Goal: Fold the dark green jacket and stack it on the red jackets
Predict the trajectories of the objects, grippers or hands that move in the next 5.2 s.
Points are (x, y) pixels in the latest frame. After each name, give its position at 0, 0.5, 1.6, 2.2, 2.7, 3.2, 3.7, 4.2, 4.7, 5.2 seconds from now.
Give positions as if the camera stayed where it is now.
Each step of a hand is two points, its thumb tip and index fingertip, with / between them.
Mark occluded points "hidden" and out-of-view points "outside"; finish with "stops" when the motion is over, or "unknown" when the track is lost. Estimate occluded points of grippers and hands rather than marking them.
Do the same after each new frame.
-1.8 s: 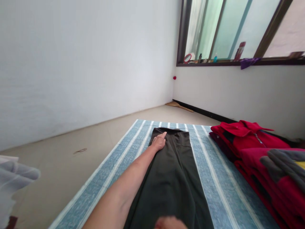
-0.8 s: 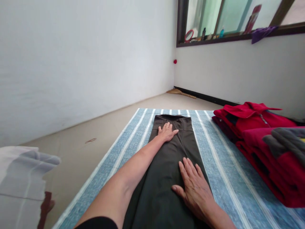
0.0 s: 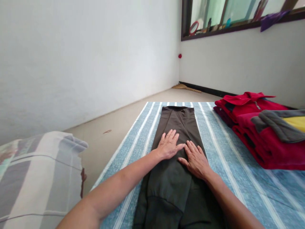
dark green jacket: (175, 167) (175, 167) (175, 167) (175, 167) (175, 167) (175, 167) (175, 167) (177, 123) (176, 125) (176, 127)
left hand: (184, 145)/(179, 135) (179, 152)/(174, 140) (176, 168)/(172, 152) (175, 167)/(172, 153) (173, 128)/(171, 122) (174, 116)/(173, 112) (172, 108)/(170, 107) (174, 107)/(172, 107) stops
right hand: (178, 158)/(184, 145) (177, 158)/(182, 146) (177, 159)/(182, 146) (177, 159)/(182, 146) (169, 144)/(175, 133) (170, 138)/(176, 130) stops

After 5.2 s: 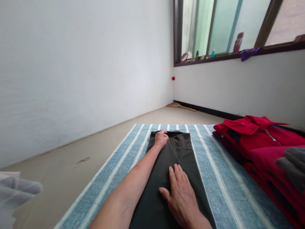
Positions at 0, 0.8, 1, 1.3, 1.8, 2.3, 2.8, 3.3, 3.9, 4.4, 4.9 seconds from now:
dark green jacket: (169, 176) outside stops
left hand: (169, 134)/(168, 133) (175, 149)/(171, 142) (175, 149)/(170, 141) (176, 163)/(173, 154) (171, 185)/(168, 172) outside/(162, 222) outside outside outside unknown

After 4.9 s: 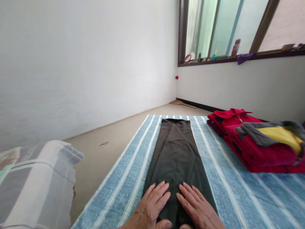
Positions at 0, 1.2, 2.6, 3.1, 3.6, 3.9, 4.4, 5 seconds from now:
dark green jacket: (176, 169) (176, 169) (176, 169) (176, 169) (176, 169) (177, 172) (176, 165) (176, 150)
left hand: (169, 228)/(173, 196) (135, 216)/(153, 198) (146, 228)/(161, 203) outside/(161, 207) outside/(163, 204) (149, 228)/(162, 202) (154, 165)/(156, 169) (160, 145)/(162, 144)
right hand: (180, 228)/(176, 196) (213, 222)/(200, 208) unknown

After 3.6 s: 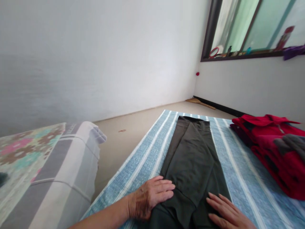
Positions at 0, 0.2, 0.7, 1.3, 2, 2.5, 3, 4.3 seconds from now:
dark green jacket: (193, 173) (193, 170) (195, 159) (193, 146) stops
left hand: (162, 219)/(177, 198) (163, 217)/(177, 197) (175, 160)/(175, 164) (178, 140)/(179, 140) (177, 138)/(179, 138) (178, 134)/(177, 135) (174, 133)/(171, 129) (169, 145)/(175, 137)
right hand: outside/(207, 217) outside/(207, 220) (232, 173)/(217, 174) (211, 146)/(207, 142) (210, 145)/(206, 139) (209, 143)/(208, 138) (215, 145)/(217, 139) (219, 168)/(210, 151)

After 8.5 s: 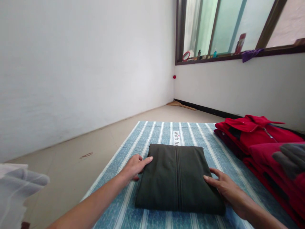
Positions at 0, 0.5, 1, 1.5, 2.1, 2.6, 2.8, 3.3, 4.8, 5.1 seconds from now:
dark green jacket: (178, 178) (178, 178) (178, 178) (180, 145) outside outside outside outside outside outside
left hand: (153, 156)/(146, 161) (160, 146)/(155, 149) (160, 150)/(158, 151) (147, 145)/(145, 123) outside outside outside outside/(185, 215) outside outside
right hand: (204, 172)/(206, 169) (193, 148)/(199, 155) (192, 150)/(195, 152) (219, 149)/(212, 127) outside outside outside outside outside/(206, 227) (205, 208)/(205, 201)

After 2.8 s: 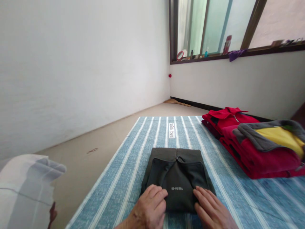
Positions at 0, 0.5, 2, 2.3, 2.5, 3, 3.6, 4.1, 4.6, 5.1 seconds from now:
dark green jacket: (177, 178) (178, 178) (179, 182) (178, 182) (178, 181) (178, 179) (175, 182) (188, 199) (182, 196) (180, 184)
left hand: (164, 210)/(169, 210) (175, 190)/(173, 168) (153, 207)/(151, 196) (163, 209)/(171, 213) (165, 203)/(175, 209) (167, 197)/(175, 201) (149, 172)/(152, 170) (186, 160)/(186, 159) (185, 162)/(184, 157) (177, 182)/(169, 164)
right hand: (202, 214)/(195, 208) (195, 198)/(193, 197) (188, 171)/(186, 173) (186, 163)/(186, 161) (181, 157)/(183, 154) (173, 156)/(172, 150) (180, 158)/(183, 161) unknown

